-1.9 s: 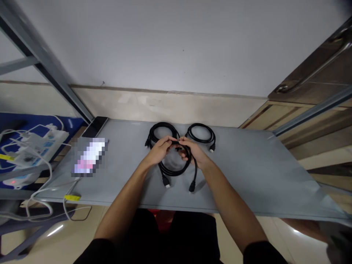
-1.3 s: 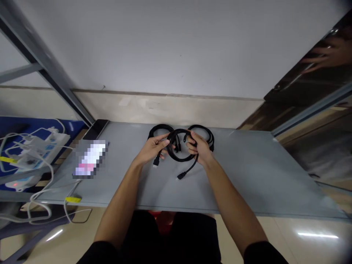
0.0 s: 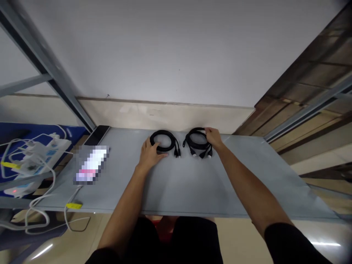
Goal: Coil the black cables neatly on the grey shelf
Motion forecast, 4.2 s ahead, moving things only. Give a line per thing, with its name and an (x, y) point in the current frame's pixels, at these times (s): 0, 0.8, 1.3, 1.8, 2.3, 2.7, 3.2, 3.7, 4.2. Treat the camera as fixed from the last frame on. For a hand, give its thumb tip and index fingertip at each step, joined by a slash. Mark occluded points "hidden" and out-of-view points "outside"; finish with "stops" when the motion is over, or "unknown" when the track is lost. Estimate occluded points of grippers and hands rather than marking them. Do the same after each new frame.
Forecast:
black HDMI cable: (185, 146) (196, 141) (200, 139) stops
black HDMI cable: (163, 141) (166, 134) (172, 133) (179, 134) (171, 140) (174, 142) (174, 145) (165, 147) (172, 138)
left hand: (165, 152)/(160, 142) (166, 145)/(164, 142) (172, 147)/(170, 143) (173, 145)/(173, 140) (163, 139)/(157, 136) (164, 138)/(161, 132) (163, 138)/(161, 129) unknown

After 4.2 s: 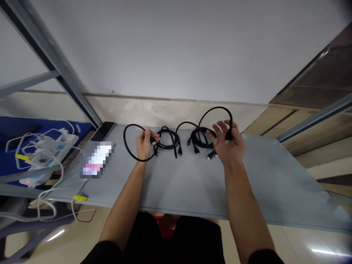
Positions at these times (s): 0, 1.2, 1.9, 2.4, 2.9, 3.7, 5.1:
black HDMI cable: (176, 136) (175, 155) (189, 155) (192, 127) (177, 137) (175, 144) (194, 142)
left hand: (149, 125)/(153, 133) (181, 153)/(183, 143) (185, 153)/(186, 145) (159, 131)/(160, 133) (168, 135)/(165, 137) (163, 133)/(165, 131) (177, 145)/(178, 138)
right hand: (231, 128)/(226, 125) (181, 146)/(184, 150) (184, 143)/(185, 146) (216, 128)/(211, 134) (189, 140)/(196, 151) (198, 142)/(204, 150) (203, 123)/(201, 129)

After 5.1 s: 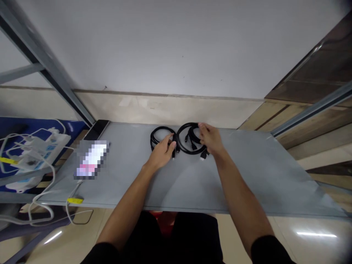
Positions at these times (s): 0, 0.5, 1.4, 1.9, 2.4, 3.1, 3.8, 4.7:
black HDMI cable: (191, 139) (200, 133) stops
black HDMI cable: (163, 137) (163, 137) (164, 141) (164, 134) (173, 135) (170, 141) (170, 138) (176, 132)
left hand: (174, 142)/(174, 135) (172, 145)/(177, 145) (153, 138)/(151, 127) (155, 134)/(150, 126) (167, 136)/(157, 128) (163, 133)/(160, 127) (158, 131)/(155, 122) (135, 122)/(145, 127)
right hand: (199, 119)/(198, 126) (206, 125)/(206, 126) (179, 137)/(179, 133) (169, 147)/(169, 144) (175, 135)/(174, 137) (171, 138)/(171, 142) (176, 139)/(180, 140) (219, 128)/(212, 128)

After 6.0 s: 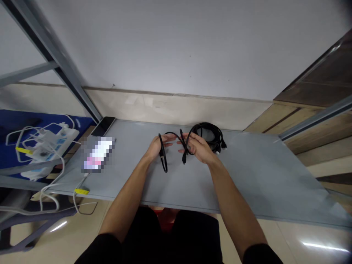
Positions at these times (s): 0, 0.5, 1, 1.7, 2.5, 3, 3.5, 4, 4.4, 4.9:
black HDMI cable: (177, 145) (180, 147) (178, 146) (176, 148) (175, 148) (175, 149) (172, 151) (171, 153) (171, 154) (174, 149)
left hand: (169, 137)/(174, 138) (170, 143)/(176, 139) (166, 139)/(171, 136) (171, 145)/(177, 141) (171, 140)/(174, 140) (179, 143)/(181, 142) (179, 146)/(181, 143) (179, 145)/(181, 144) (182, 146)/(183, 147) (184, 149)/(183, 145)
right hand: (187, 136)/(183, 135) (197, 132)/(186, 139) (198, 134)/(194, 143) (188, 144)/(181, 141) (189, 136)/(183, 140) (181, 138)/(182, 144) (172, 147)/(178, 155) (168, 153)/(171, 157) (167, 156)/(170, 157) (171, 145)/(171, 150)

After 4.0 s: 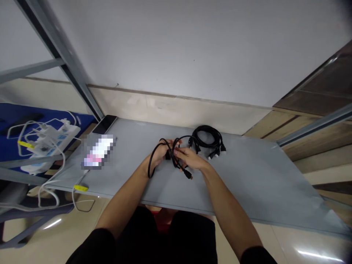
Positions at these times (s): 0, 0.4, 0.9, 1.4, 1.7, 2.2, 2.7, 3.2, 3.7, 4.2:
black HDMI cable: (171, 153) (171, 154) (174, 150) (174, 147) (173, 140) (168, 145) (162, 145) (167, 146) (174, 144) (168, 143)
left hand: (179, 146)/(182, 145) (182, 147)/(183, 148) (184, 150)/(183, 146) (183, 149)/(179, 150) (171, 134)/(171, 135) (175, 138)/(176, 142) (171, 132)/(172, 138) (170, 137)/(168, 141) (163, 140)/(165, 136) (161, 135)/(161, 137)
right hand: (168, 153)/(171, 157) (167, 156)/(170, 158) (171, 146)/(171, 150) (178, 140)/(181, 149) (181, 138)/(185, 149) (179, 143)/(180, 151) (176, 142)/(175, 149) (183, 137)/(184, 146) (182, 137)/(188, 147) (193, 137)/(197, 143)

